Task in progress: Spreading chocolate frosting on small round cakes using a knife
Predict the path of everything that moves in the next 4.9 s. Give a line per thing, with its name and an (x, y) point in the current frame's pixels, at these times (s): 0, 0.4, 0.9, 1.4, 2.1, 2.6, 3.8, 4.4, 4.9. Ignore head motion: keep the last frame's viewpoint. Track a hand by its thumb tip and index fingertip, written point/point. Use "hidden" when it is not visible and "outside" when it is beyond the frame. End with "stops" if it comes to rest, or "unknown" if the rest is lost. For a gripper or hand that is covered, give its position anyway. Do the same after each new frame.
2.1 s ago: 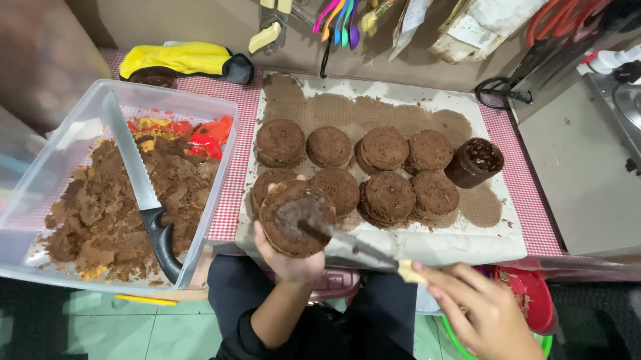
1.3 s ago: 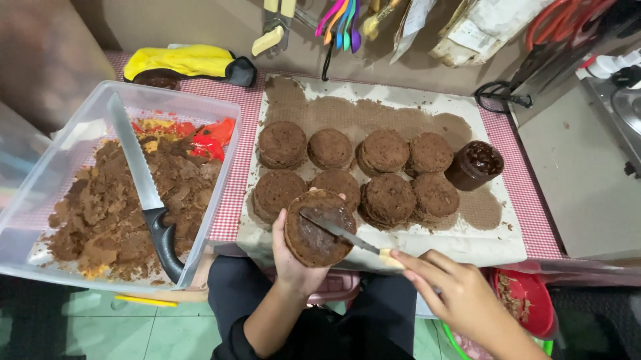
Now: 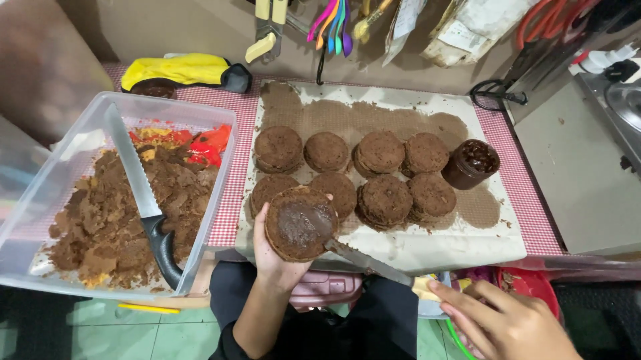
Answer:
metal frosting spatula with cream handle: (391, 273) (372, 273) (362, 270) (355, 273) (352, 260) (346, 249) (515, 170) (490, 172) (494, 174)
round chocolate cake layer: (301, 224) (295, 219) (297, 217) (295, 213) (284, 210) (284, 210) (268, 220) stops
left hand: (267, 204)/(305, 189) (261, 201)/(292, 186) (263, 202)/(292, 188) (256, 208)/(279, 186) (250, 225)/(249, 193) (253, 227)/(249, 197) (235, 230)/(246, 197) (240, 224)/(252, 192) (236, 225)/(247, 198)
right hand: (453, 307)/(435, 282) (426, 307)/(409, 280) (410, 308)/(398, 278) (403, 310)/(391, 281) (395, 307)/(383, 278) (387, 295)/(378, 268) (540, 173)/(541, 196) (512, 184)/(511, 200) (516, 192)/(506, 197)

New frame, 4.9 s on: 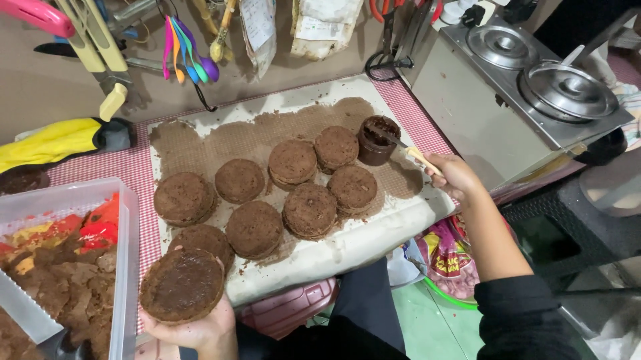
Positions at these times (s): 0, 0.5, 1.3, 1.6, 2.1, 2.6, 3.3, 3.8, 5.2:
metal frosting spatula with cream handle: (402, 145) (374, 181) (302, 280) (298, 277) (266, 307) (304, 320) (330, 283) (310, 283) (298, 278)
round chocolate cake layer: (182, 286) (200, 277) (230, 290) (218, 294) (223, 293) (226, 290) (216, 308) (214, 307) (222, 280)
left hand: (142, 314)/(149, 276) (158, 301)/(170, 257) (188, 310)/(192, 264) (188, 326)/(172, 282) (191, 321)/(177, 276) (182, 310)/(187, 261) (169, 300)/(207, 264) (167, 297)/(201, 265) (174, 291)/(193, 248)
right hand: (425, 156)/(419, 163) (409, 216)/(402, 214) (350, 308)/(344, 290) (351, 309)/(341, 289) (319, 335)/(302, 315) (359, 330)/(340, 313) (389, 293)/(371, 278) (372, 297)/(353, 284) (357, 303)/(340, 284)

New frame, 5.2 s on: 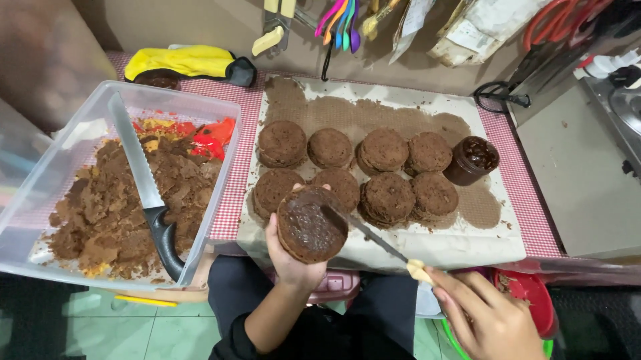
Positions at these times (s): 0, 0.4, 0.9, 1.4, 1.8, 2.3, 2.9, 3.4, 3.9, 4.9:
metal frosting spatula with cream handle: (388, 248) (351, 256) (380, 239) (370, 237) (357, 271) (350, 258) (360, 262) (360, 259) (364, 238) (366, 266)
round chocolate cake layer: (312, 224) (317, 227) (316, 228) (321, 230) (311, 222) (320, 220) (321, 220) (318, 219) (309, 219) (284, 213)
left hand: (273, 215)/(298, 187) (279, 215)/(304, 187) (279, 213)/(307, 193) (283, 215)/(314, 195) (274, 209)/(306, 188) (285, 205)/(318, 187) (287, 202)/(321, 189) (285, 201)/(319, 189) (276, 203)/(308, 185) (243, 215)/(267, 183)
right hand: (440, 292)/(430, 268) (402, 298)/(392, 275) (426, 283)/(420, 259) (419, 285)/(412, 260) (416, 312)/(399, 287) (400, 301)/(390, 277) (412, 301)/(401, 278) (412, 299)/(404, 276) (405, 286)/(403, 262) (416, 311)/(406, 289)

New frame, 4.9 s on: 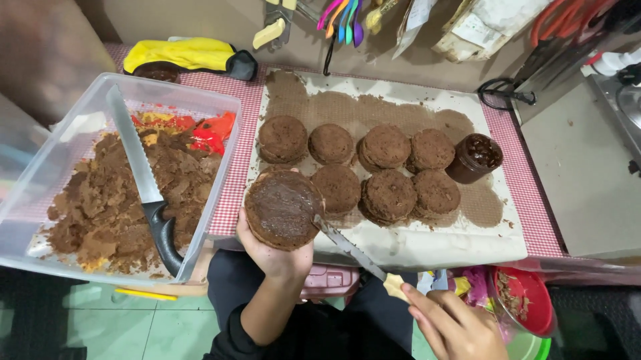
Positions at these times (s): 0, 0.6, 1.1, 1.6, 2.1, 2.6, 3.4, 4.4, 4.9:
metal frosting spatula with cream handle: (367, 263) (363, 235) (379, 261) (386, 238) (357, 248) (347, 255) (367, 229) (337, 236) (360, 226)
round chocolate cake layer: (283, 209) (299, 217) (293, 206) (293, 209) (293, 208) (296, 208) (299, 219) (309, 211) (316, 217)
left hand: (243, 211)/(266, 179) (258, 204)/(288, 176) (253, 201)/(280, 177) (253, 208)/(276, 181) (258, 218)/(272, 185) (258, 218)/(269, 181) (261, 206)/(292, 178) (273, 207)/(288, 178) (278, 206)/(307, 183)
right hand: (416, 309)/(407, 287) (414, 280)/(409, 258) (439, 309)/(427, 286) (436, 291)/(429, 269) (406, 297)/(397, 274) (396, 298)/(389, 275) (418, 269)/(414, 251) (382, 277)/(375, 257) (410, 272)/(401, 251)

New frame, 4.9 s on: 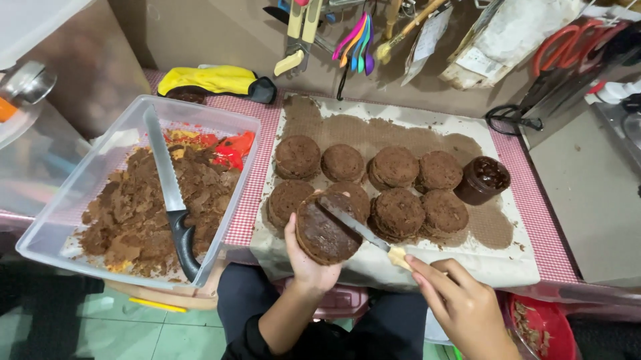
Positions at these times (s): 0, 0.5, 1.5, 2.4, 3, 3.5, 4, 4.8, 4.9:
metal frosting spatula with cream handle: (371, 237) (352, 262) (499, 242) (498, 253) (505, 256) (504, 255) (510, 257) (535, 282) (534, 294)
round chocolate cake layer: (329, 228) (325, 233) (338, 142) (348, 155) (349, 154) (342, 155) stops
left hand: (293, 215)/(321, 195) (290, 213)/(330, 200) (332, 115)/(344, 129) (361, 172)/(371, 141) (369, 169)/(367, 134) (370, 140)/(345, 137) (372, 136)/(350, 130) (356, 227)/(360, 183) (357, 226)/(359, 183)
right hand: (418, 283)/(409, 262) (405, 298)/(395, 277) (552, 283)/(546, 265) (546, 295)/(541, 275) (551, 298)/(547, 280) (549, 294)/(543, 279) (555, 296)/(549, 281) (569, 344)/(567, 331) (565, 351)/(562, 337)

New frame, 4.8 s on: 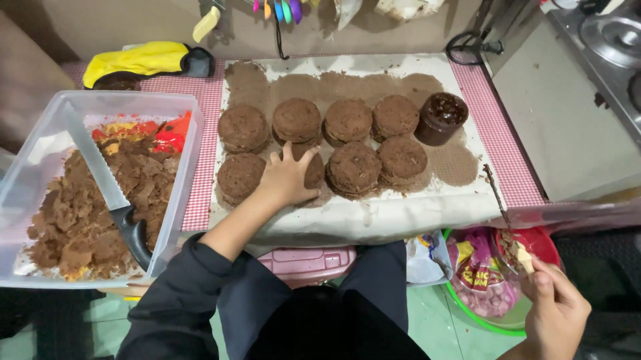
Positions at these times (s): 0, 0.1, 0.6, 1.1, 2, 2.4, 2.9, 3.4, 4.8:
metal frosting spatula with cream handle: (505, 218) (504, 230) (527, 229) (520, 136) (473, 98) (473, 112) (484, 123) (489, 127) (482, 126)
round chocolate cake layer: (299, 170) (299, 173) (285, 160) (320, 148) (438, 69) (436, 67) (464, 67) (466, 71) (460, 59)
left hand: (320, 194)/(317, 148) (320, 194)/(317, 148) (304, 148)/(307, 122) (273, 127)/(324, 115) (418, 42)/(432, 55) (418, 39)/(431, 53) (454, 29)/(458, 60) (456, 33)/(456, 64) (446, 23)/(450, 51)
right hand: (539, 272)/(538, 260) (536, 280)/(534, 266) (549, 283)/(534, 266) (546, 167)/(542, 166) (495, 97)/(492, 97) (490, 117)/(494, 108) (498, 136)/(499, 123) (501, 136)/(501, 132) (489, 145)/(499, 137)

